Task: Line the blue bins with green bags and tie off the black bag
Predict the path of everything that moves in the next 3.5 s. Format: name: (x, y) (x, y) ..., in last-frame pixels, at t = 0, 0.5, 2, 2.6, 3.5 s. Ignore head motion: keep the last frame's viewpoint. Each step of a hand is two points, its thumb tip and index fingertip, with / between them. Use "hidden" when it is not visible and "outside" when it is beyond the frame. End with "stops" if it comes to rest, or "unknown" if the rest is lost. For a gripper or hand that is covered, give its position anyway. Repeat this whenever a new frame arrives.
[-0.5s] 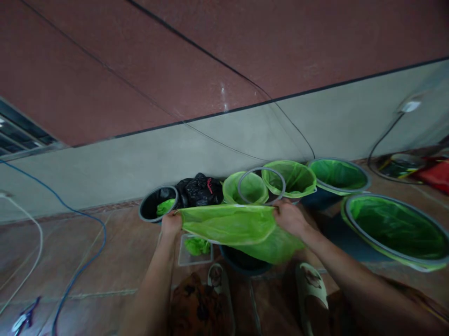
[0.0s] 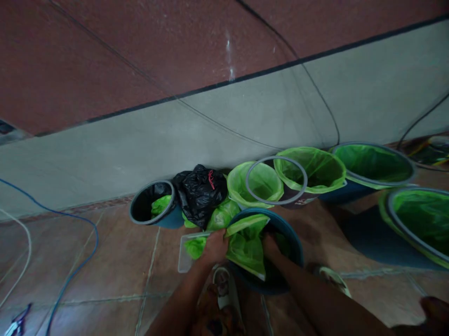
green plastic bin bag: (247, 243) (246, 245) (266, 253) stops
left hand: (226, 237)/(229, 240) (226, 235)/(225, 230) (246, 217)/(245, 221) (244, 215)/(251, 212) (244, 216)/(238, 226)

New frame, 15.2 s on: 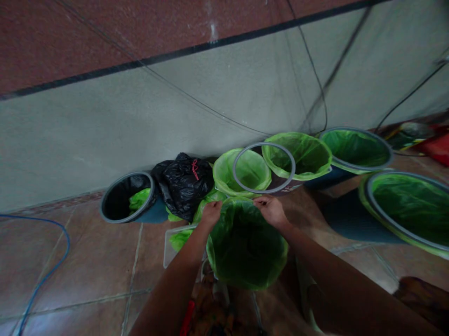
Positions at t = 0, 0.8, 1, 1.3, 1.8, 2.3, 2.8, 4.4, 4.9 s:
grey plastic bin ring: (265, 168) (265, 168) (265, 168) (265, 168) (265, 168) (265, 168) (265, 168) (264, 167) (267, 158)
left hand: (220, 201)/(223, 208) (220, 194)/(220, 198) (228, 197)/(228, 207) (229, 209)/(231, 203) (209, 222)/(206, 219) (220, 201)/(224, 208) (233, 207)/(237, 206) (222, 208)/(223, 204) (215, 210)/(209, 203)
right hand: (254, 203)/(252, 204) (251, 191)/(252, 198) (242, 200)/(242, 203) (248, 208)/(246, 206) (264, 207)/(265, 201) (268, 206)/(267, 205) (269, 211)/(266, 211) (271, 188)/(268, 196) (281, 184)/(284, 192)

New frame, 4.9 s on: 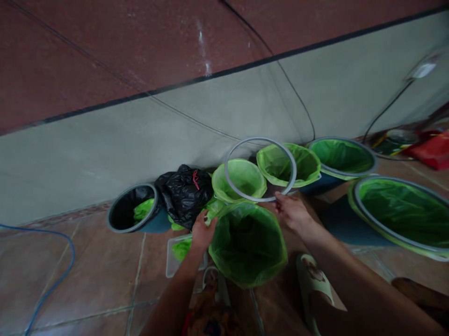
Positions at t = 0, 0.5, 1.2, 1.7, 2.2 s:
grey plastic bin ring: (260, 169) (243, 239) stops
left hand: (216, 218)/(209, 211) (206, 229)/(210, 236) (214, 237)/(214, 239) (214, 239)/(214, 241) (215, 240)/(214, 242)
right hand: (274, 192)/(277, 199) (272, 250)/(274, 261) unknown

